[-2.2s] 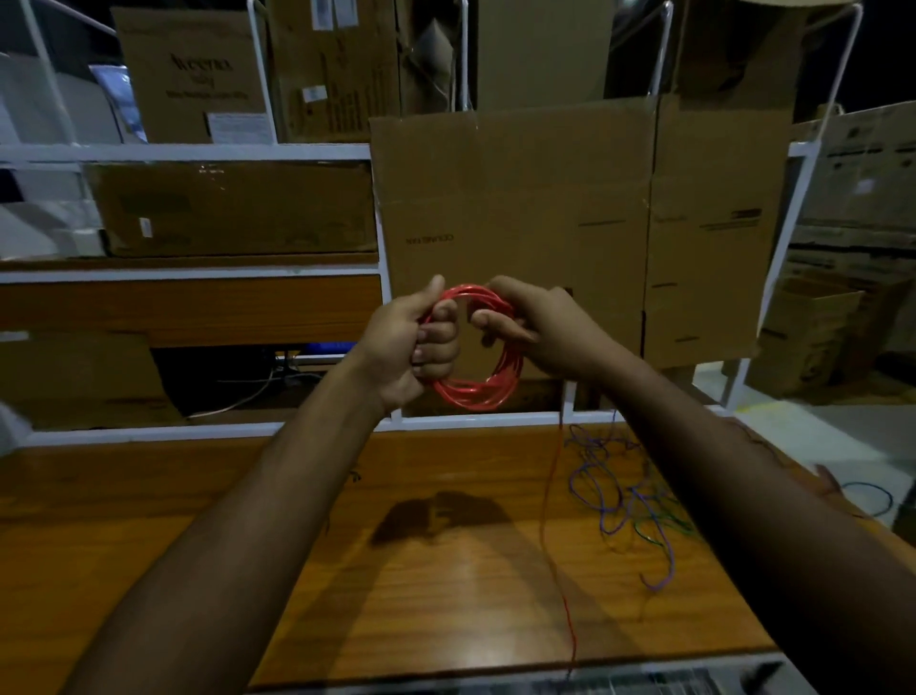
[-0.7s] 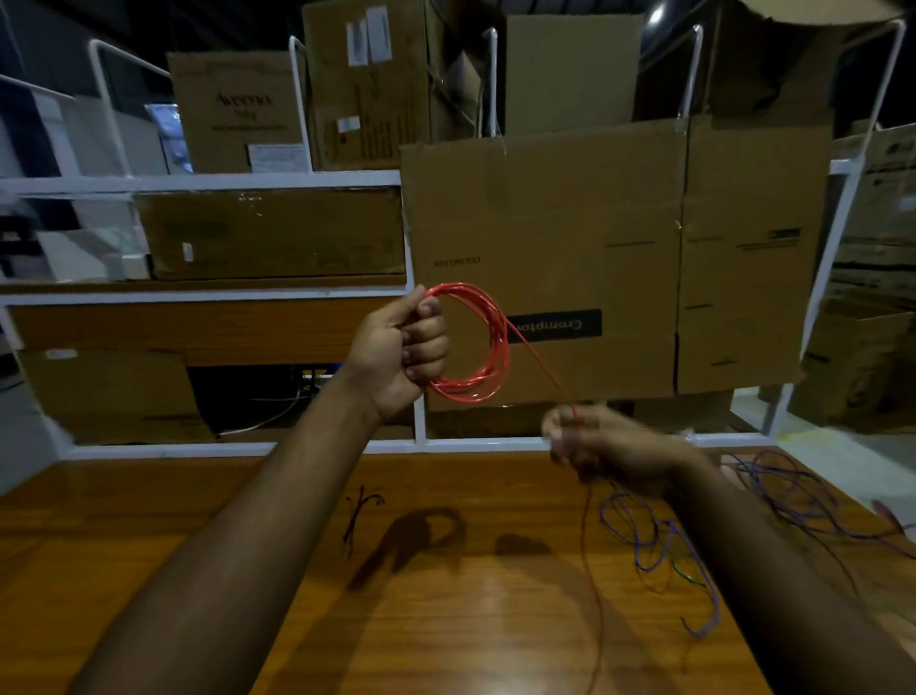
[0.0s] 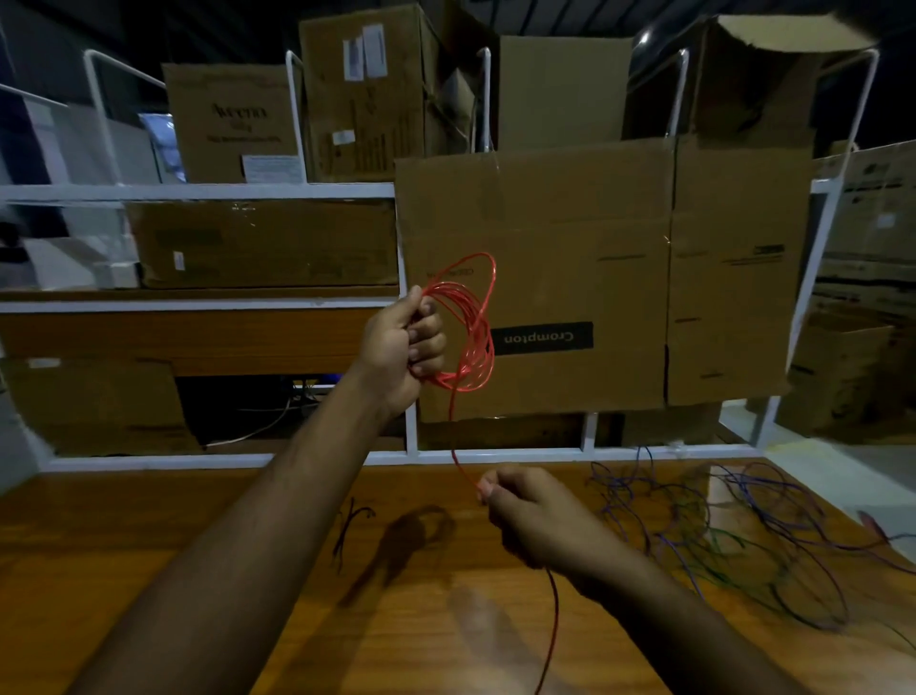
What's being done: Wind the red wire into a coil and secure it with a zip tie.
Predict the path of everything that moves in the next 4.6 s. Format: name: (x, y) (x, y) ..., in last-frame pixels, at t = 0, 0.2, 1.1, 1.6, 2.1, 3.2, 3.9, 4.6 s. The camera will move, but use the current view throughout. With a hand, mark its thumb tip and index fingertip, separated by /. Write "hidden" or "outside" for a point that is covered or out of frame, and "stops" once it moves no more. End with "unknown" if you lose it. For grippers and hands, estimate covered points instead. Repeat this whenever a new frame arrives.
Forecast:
red wire: (464, 335) (455, 347) (463, 379) (453, 353) (501, 417) (464, 359) (472, 425) (445, 350)
left hand: (416, 291)/(427, 313) (412, 302)/(424, 325) (429, 328)/(433, 355) (410, 304)/(417, 327) (459, 330)/(488, 341) (433, 311)/(440, 335) (469, 357)/(464, 388) (391, 300)/(396, 328)
right hand: (482, 483)/(476, 505) (509, 410)/(508, 423) (592, 273)/(598, 278) (514, 452)/(482, 427) (440, 378)/(452, 357) (501, 454)/(475, 438) (490, 367)/(496, 360) (556, 462)/(544, 456)

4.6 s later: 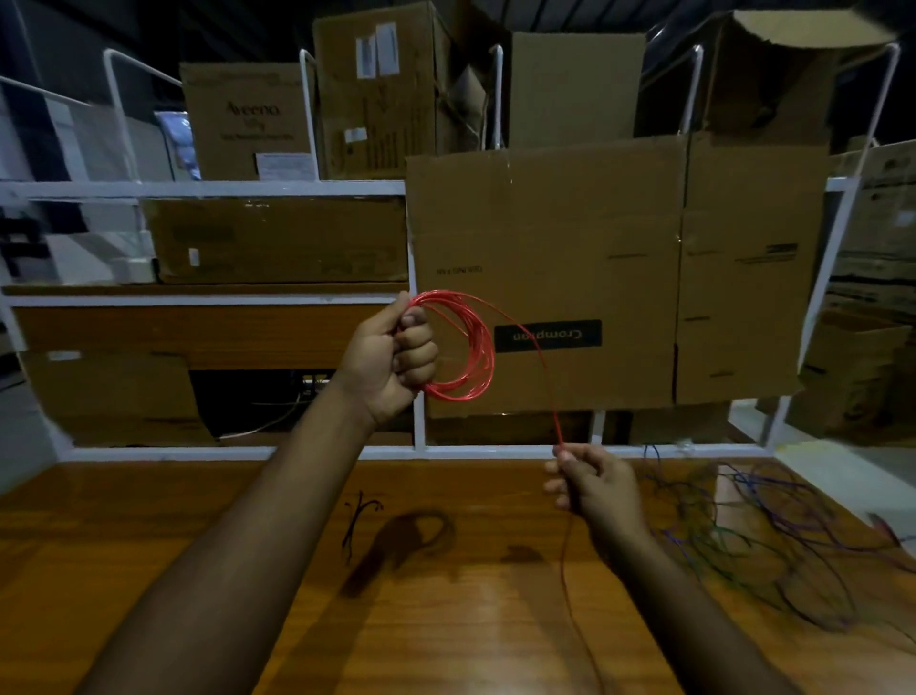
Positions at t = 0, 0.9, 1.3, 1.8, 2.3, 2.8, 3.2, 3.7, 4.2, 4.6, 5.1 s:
red wire: (457, 347) (494, 433) (437, 347) (463, 356) (496, 414) (439, 359) (451, 349) (488, 400) (503, 410) (467, 370) (467, 333)
left hand: (405, 297)/(409, 325) (493, 365)/(490, 401) (385, 300)/(387, 325) (422, 304)/(432, 335) (484, 343)/(489, 380) (387, 302)/(385, 330) (398, 296)/(406, 326) (466, 330)/(475, 370) (485, 341)/(490, 377) (426, 307)/(418, 343) (418, 277)/(423, 310)
right hand: (565, 459)/(554, 453) (519, 384)/(542, 382) (601, 452)/(583, 449) (505, 460)/(494, 461) (500, 335)/(498, 313) (595, 424)/(605, 449) (556, 478)/(552, 491) (502, 364)/(482, 343) (503, 323)/(509, 323) (597, 376)/(611, 398) (564, 455)/(557, 470)

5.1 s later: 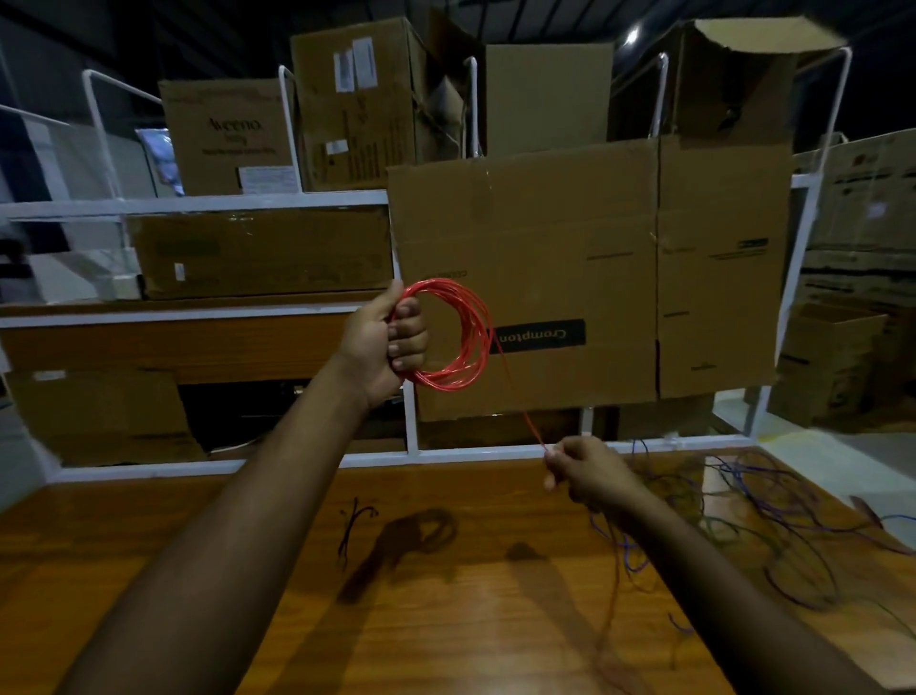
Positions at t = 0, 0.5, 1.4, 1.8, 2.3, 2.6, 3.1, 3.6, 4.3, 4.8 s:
red wire: (448, 335) (470, 377) (407, 351) (438, 354) (470, 391) (479, 405) (477, 393) (466, 406) (433, 365) (425, 359)
left hand: (398, 282)/(403, 314) (459, 319)/(476, 357) (358, 293)/(354, 325) (397, 298)/(401, 329) (441, 325)/(450, 360) (454, 333)/(462, 369) (437, 329)/(435, 361) (443, 335)/(440, 371) (385, 319)/(386, 344) (371, 319)/(381, 342)
right hand: (547, 450)/(541, 464) (477, 399)/(443, 376) (595, 457)/(576, 458) (507, 493)/(465, 490) (472, 324)/(466, 323) (463, 327)/(472, 327) (502, 308)/(489, 355) (473, 355)/(488, 400) (557, 451)/(544, 466) (570, 446)/(559, 444)

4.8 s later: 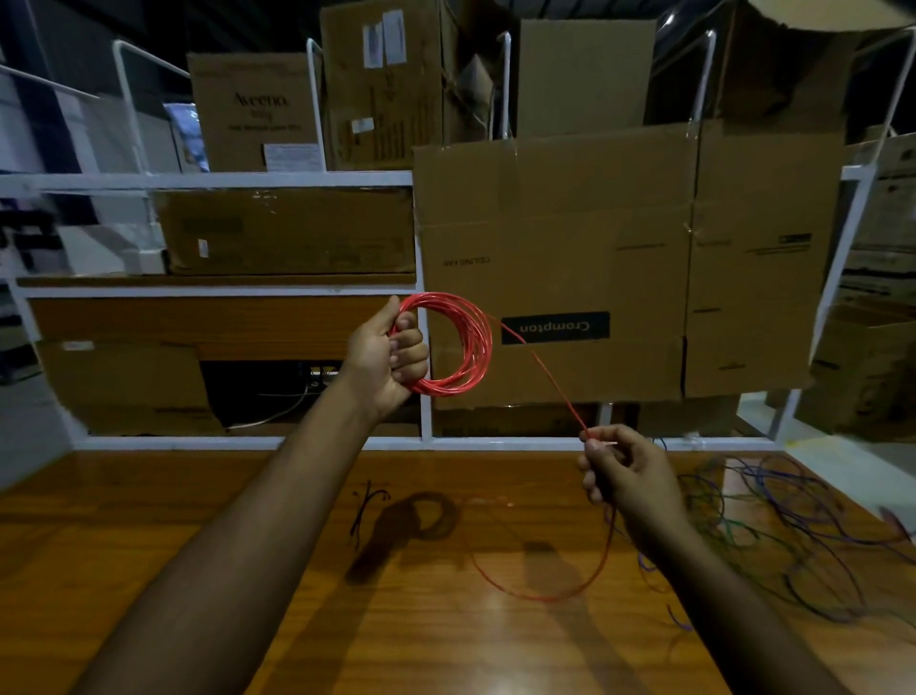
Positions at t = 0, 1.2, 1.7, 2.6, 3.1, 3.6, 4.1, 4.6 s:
red wire: (448, 345) (499, 410) (490, 396) (483, 376) (509, 439) (526, 459) (567, 510) (624, 531)
left hand: (394, 302)/(404, 326) (469, 333)/(467, 370) (465, 316)/(463, 364) (440, 319)/(442, 352) (488, 369)/(503, 388) (500, 365)/(511, 417) (559, 397)/(559, 465) (605, 404)/(610, 475)
right hand: (594, 442)/(583, 439) (499, 332)/(493, 366) (515, 339)/(507, 385) (556, 506)/(534, 501) (491, 392)/(489, 374) (515, 372)/(517, 370) (586, 451)/(571, 440) (666, 472)/(616, 452)

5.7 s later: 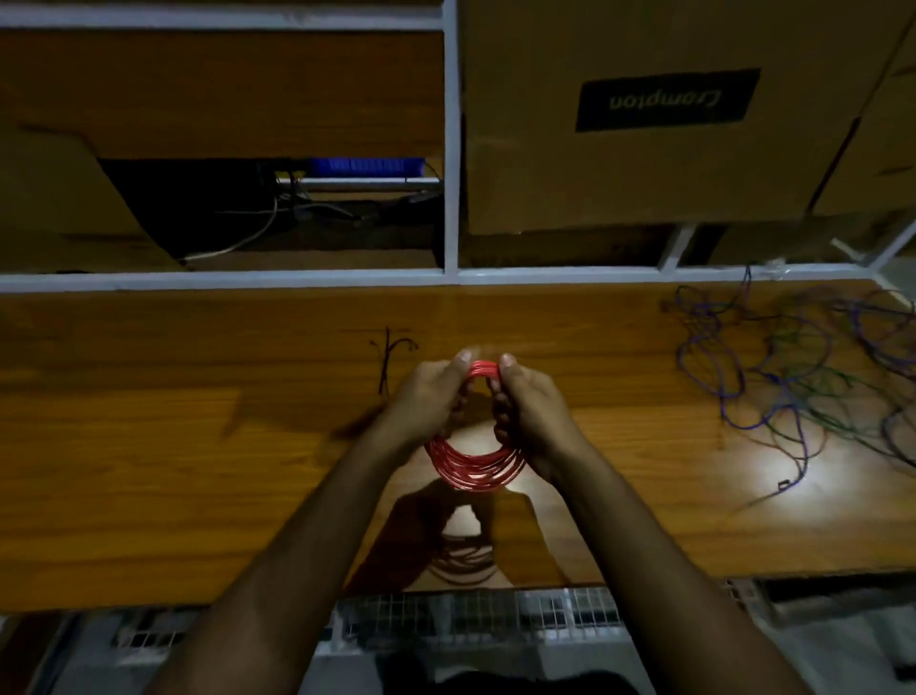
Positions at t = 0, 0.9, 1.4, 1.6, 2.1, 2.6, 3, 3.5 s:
red wire: (477, 430) (418, 443) (430, 439) (435, 438) (448, 434) (543, 467) (638, 454) (637, 438)
black zip tie: (389, 354) (389, 354) (391, 342) (401, 332) (472, 346) (635, 414) (680, 374) (669, 358)
left hand: (468, 349)/(472, 390) (400, 378)/(408, 390) unknown
right hand: (505, 356)/(493, 391) (423, 375)/(422, 398) (417, 336)/(415, 348) (431, 337)/(432, 345) (507, 347)/(513, 341) (635, 391)/(635, 384) (709, 344)/(710, 336) (692, 333)/(692, 321)

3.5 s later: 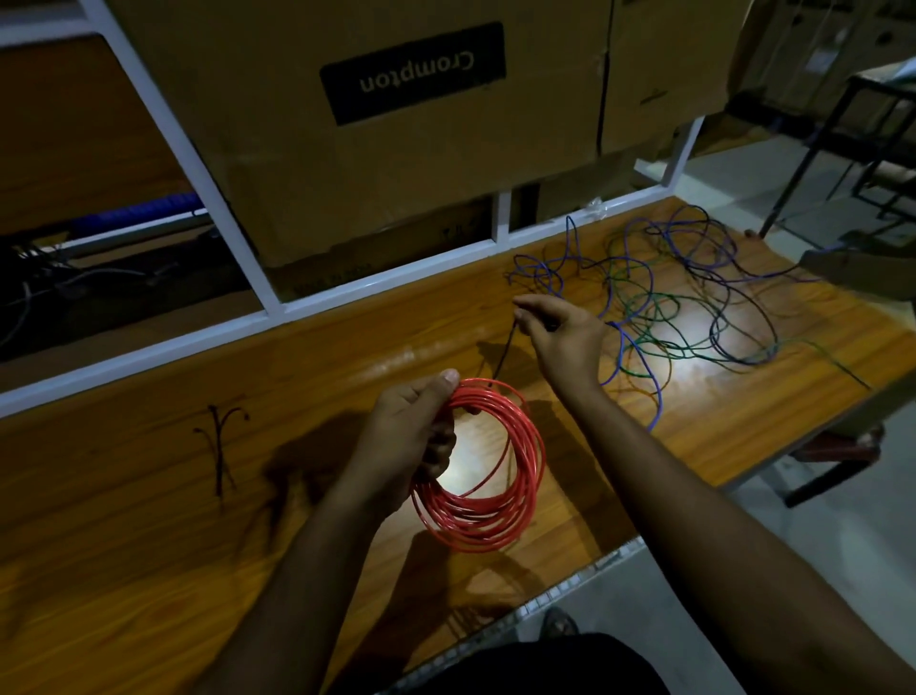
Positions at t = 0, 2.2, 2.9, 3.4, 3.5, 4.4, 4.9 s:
red wire: (481, 466) (431, 419) (434, 418) (427, 416) (425, 416) (440, 424) (450, 449)
black zip tie: (505, 348) (439, 357) (458, 402) (414, 415) (415, 415) (453, 356) (418, 416)
left hand: (451, 374)/(469, 411) (411, 343)/(424, 367) (413, 337)/(434, 358) (405, 346)/(419, 359) (398, 346)/(414, 358) (416, 353)/(426, 376) (411, 354)/(431, 369)
right hand: (521, 312)/(518, 299) (435, 336)/(433, 349) (417, 333)/(414, 348) (437, 364)/(422, 334) (429, 416)/(409, 388) (478, 315)/(464, 310) (430, 405)/(398, 366)

